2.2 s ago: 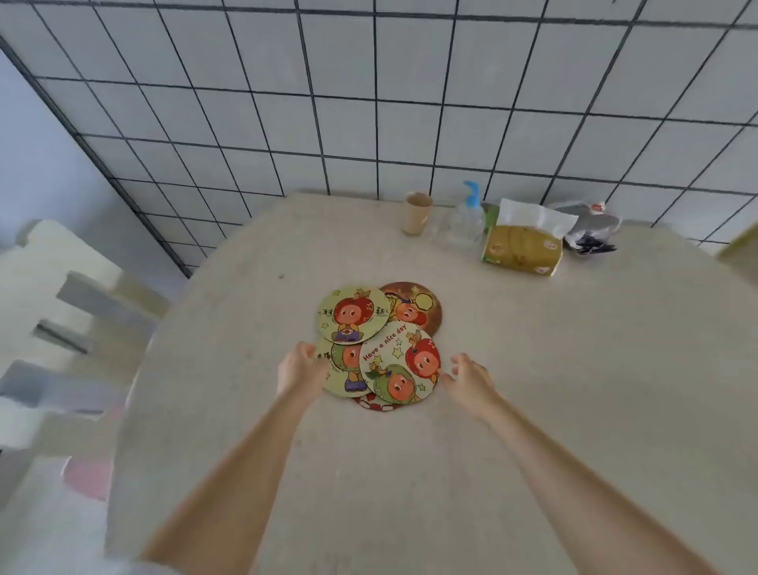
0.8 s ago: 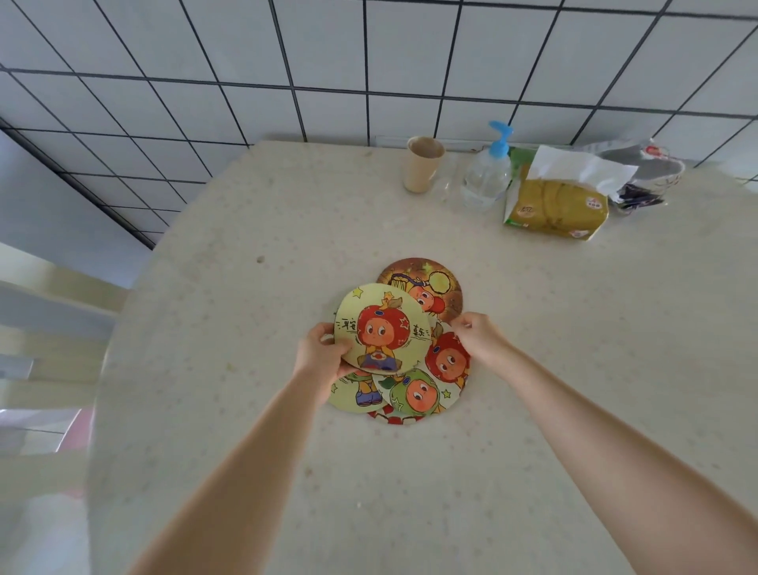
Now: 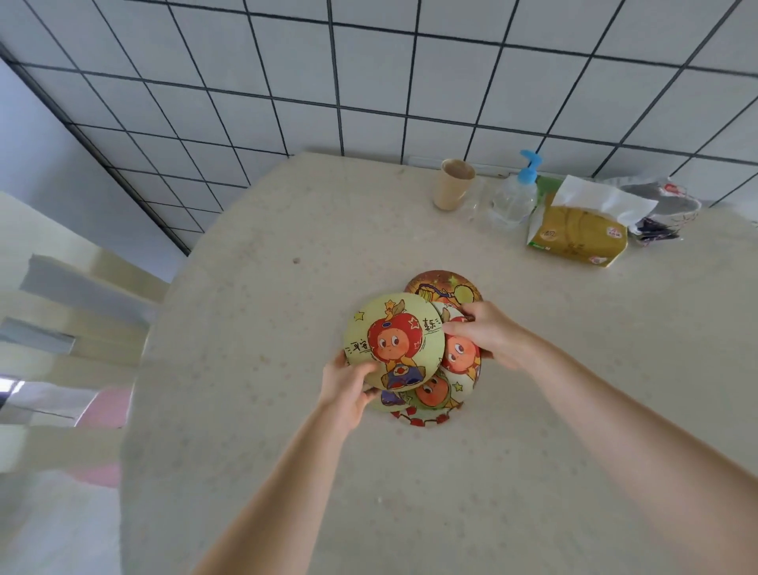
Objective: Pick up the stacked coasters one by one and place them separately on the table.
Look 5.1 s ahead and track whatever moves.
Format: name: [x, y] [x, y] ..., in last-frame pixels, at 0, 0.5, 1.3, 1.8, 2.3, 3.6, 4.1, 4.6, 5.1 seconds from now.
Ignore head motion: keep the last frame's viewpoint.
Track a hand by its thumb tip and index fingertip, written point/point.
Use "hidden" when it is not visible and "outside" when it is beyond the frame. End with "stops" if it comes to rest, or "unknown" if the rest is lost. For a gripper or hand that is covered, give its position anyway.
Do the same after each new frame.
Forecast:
green coaster with red apple character: [393, 341] [264, 264] [259, 275] [250, 416] [246, 430] stops
"Have a nice day" coaster: [434, 357] [295, 291] [285, 282] stops
brown cartoon coaster: [444, 301] [444, 301] [444, 301] [444, 301] [444, 301] [446, 301] [408, 323] [384, 365] [385, 425]
left hand: [382, 370]/[374, 346] [244, 281]/[238, 262] [227, 276]/[232, 278] [208, 407]/[219, 382] [230, 416]/[217, 380] [425, 280]/[418, 278] [369, 308]/[369, 308] [345, 366]/[343, 361] [347, 439]/[345, 441]
right hand: [440, 327]/[441, 319] [303, 259]/[313, 240] [293, 256]/[294, 245] [288, 430]/[295, 420] [332, 437]/[325, 433] [480, 298]/[478, 296] [452, 310]/[446, 307] [423, 353]/[430, 348] [423, 404]/[428, 394]

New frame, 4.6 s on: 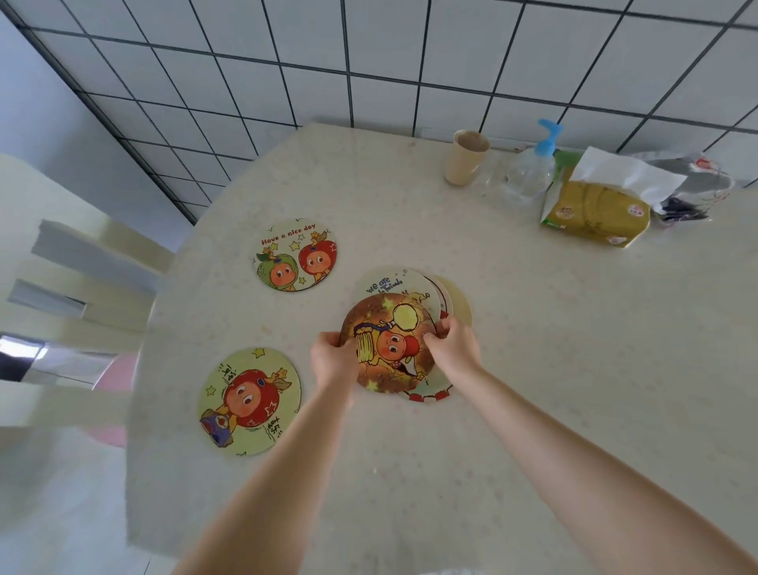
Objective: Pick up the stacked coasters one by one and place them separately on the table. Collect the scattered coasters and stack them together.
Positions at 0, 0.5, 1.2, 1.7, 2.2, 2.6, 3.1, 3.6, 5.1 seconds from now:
brown cartoon coaster: [388, 343] [387, 401] [366, 503] [441, 532] [542, 557] stops
coaster with red-and-white border: [426, 370] [426, 370] [426, 370] [426, 370] [426, 370] [426, 370] [426, 370] [426, 370] [574, 461]
"We are Twinkle Twinkle" coaster: [400, 299] [400, 299] [400, 299] [400, 299] [400, 299] [400, 299] [400, 299] [393, 307] [562, 440]
left hand: [348, 341]/[346, 337] [347, 413]/[345, 414] [324, 545]/[320, 540] [387, 547]/[390, 540] [502, 548]/[507, 546] [453, 515]/[459, 500] [375, 358]/[370, 341] [374, 320]/[374, 314] [548, 482]/[552, 467]
right hand: [427, 331]/[435, 327] [425, 382]/[431, 372] [406, 477]/[410, 463] [490, 521]/[493, 519] [614, 570]/[605, 565] [610, 507]/[608, 512] [494, 353]/[486, 354] [429, 300]/[429, 305] [633, 455]/[633, 457]

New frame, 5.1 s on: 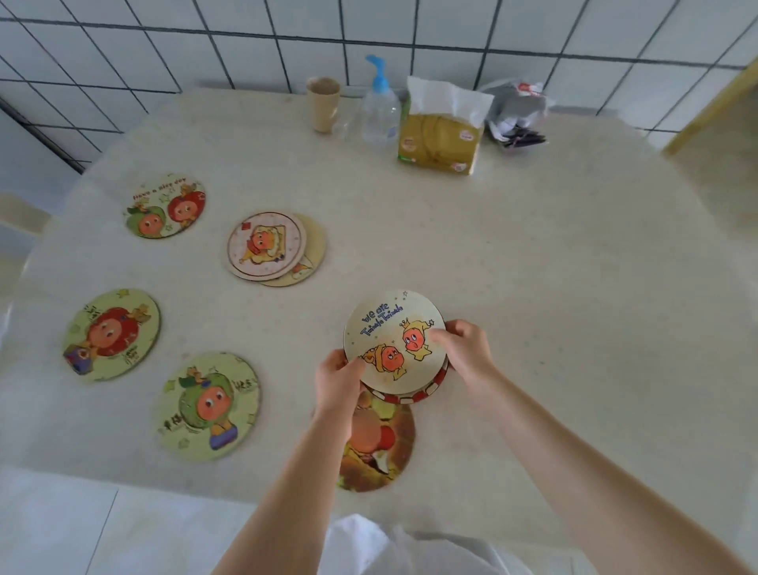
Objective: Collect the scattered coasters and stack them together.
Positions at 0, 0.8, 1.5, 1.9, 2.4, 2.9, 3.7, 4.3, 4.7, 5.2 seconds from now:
coaster with red-and-white border: [400, 356] [511, 459] [504, 446] stops
"We are Twinkle Twinkle" coaster: [396, 341] [498, 452] [604, 454] [637, 471] [627, 474] stops
pink coaster with toast character: [264, 245] [264, 245] [264, 245] [264, 245] [264, 245] [264, 245] [269, 247] [271, 250] [393, 273] [651, 334]
tan coaster with character strip: [293, 250] [293, 250] [293, 250] [293, 250] [293, 250] [293, 250] [293, 250] [298, 258] [416, 288] [667, 349]
left hand: [363, 369]/[368, 356] [482, 497]/[477, 492] [591, 463]/[599, 445] [625, 465]/[637, 453] [562, 423]/[561, 405] [350, 337]/[352, 322] [246, 267]/[237, 259] [261, 253]/[252, 251] [384, 281]/[374, 266] [639, 345]/[627, 328]
right hand: [430, 337]/[430, 338] [566, 458]/[566, 465] [690, 491]/[677, 484] [736, 550]/[721, 543] [708, 472]/[690, 473] [454, 311]/[452, 319] [309, 235]/[313, 232] [305, 229]/[312, 228] [438, 264]/[439, 264] [703, 328]/[705, 323]

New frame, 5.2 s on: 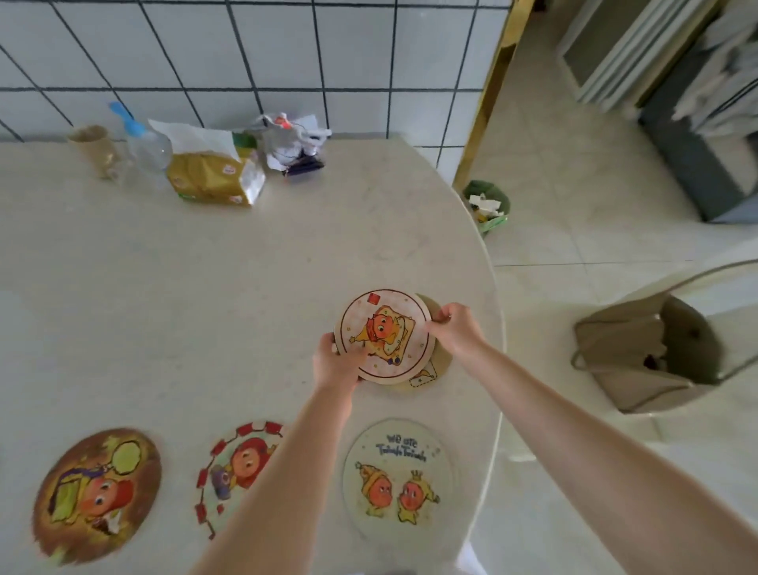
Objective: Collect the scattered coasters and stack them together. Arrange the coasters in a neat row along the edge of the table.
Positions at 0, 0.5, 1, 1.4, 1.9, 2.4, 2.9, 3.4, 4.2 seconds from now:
pink coaster with toast character: [385, 336] [396, 320] [395, 285] [396, 232] stops
tan coaster with character strip: [410, 346] [411, 333] [404, 332] [404, 332] [404, 332] [404, 332] [404, 332] [404, 332] [405, 324]
left hand: [364, 348]/[354, 334] [374, 346]/[373, 340] [364, 287]/[365, 285] [369, 236]/[369, 226] [368, 240]/[352, 227] [360, 239]/[359, 225] [357, 216]/[361, 207] [370, 294]/[370, 279] [364, 324]/[366, 318]
right hand: [427, 323]/[432, 318] [428, 294]/[427, 290] [431, 266]/[436, 261] [434, 225]/[434, 218] [433, 222]/[429, 216] [422, 204]/[422, 206] [429, 231]/[429, 235] [443, 296]/[438, 292] [446, 312]/[442, 307]

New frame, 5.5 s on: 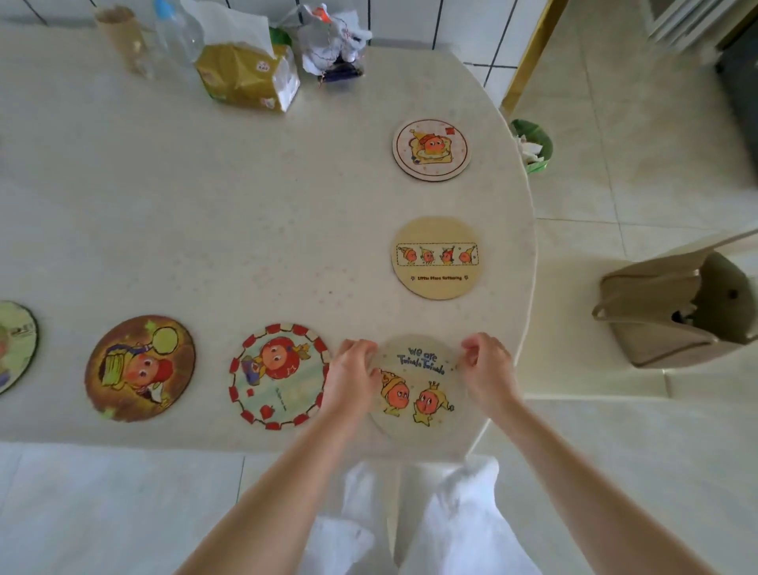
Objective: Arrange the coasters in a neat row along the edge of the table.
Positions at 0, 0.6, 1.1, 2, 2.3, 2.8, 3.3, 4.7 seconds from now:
brown cartoon coaster: [141, 368] [141, 368] [141, 368] [141, 368] [141, 368] [141, 368] [159, 365] [183, 353]
coaster with red-and-white border: [281, 376] [281, 376] [281, 376] [292, 373] [291, 373] [309, 371] stops
left hand: [374, 367]/[373, 344] [365, 393]/[363, 365] [254, 390]/[258, 368] [223, 370]/[224, 371] [222, 387]/[217, 389] [104, 376]/[116, 378] outside outside
right hand: [463, 357]/[464, 346] [471, 387]/[466, 374] [349, 398]/[348, 380] [321, 356]/[322, 349] [323, 354]/[319, 341] [221, 361]/[224, 348] [129, 401]/[155, 396] [177, 355]/[177, 343]

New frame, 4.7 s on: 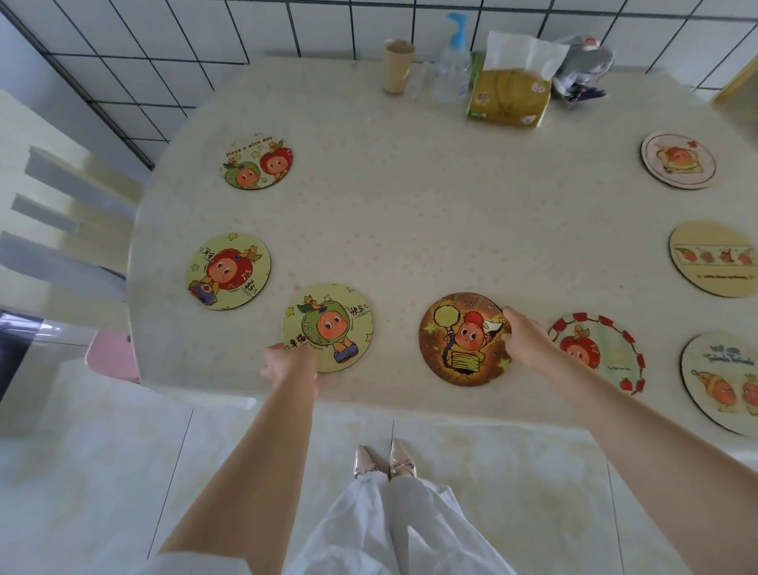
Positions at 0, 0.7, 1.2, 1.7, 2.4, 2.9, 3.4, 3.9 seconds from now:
green coaster with red apple character: [229, 272] [229, 272] [229, 272] [229, 272] [232, 274] [233, 252] stops
brown cartoon coaster: [467, 339] [464, 338] [469, 339] [483, 342] [483, 342] [483, 342] [483, 342] hidden
left hand: [304, 358]/[294, 345] [278, 351]/[281, 325] [270, 346]/[261, 322] [178, 273]/[178, 260] [197, 250]/[201, 247] [190, 235]/[191, 232] [190, 222]/[187, 215] [223, 171]/[213, 167]
right hand: [512, 335]/[500, 325] [465, 335]/[471, 315] [435, 332]/[440, 317] [282, 288]/[291, 275] [258, 282]/[253, 274] [272, 251]/[270, 241] [284, 211]/[274, 207] [292, 140]/[297, 140]

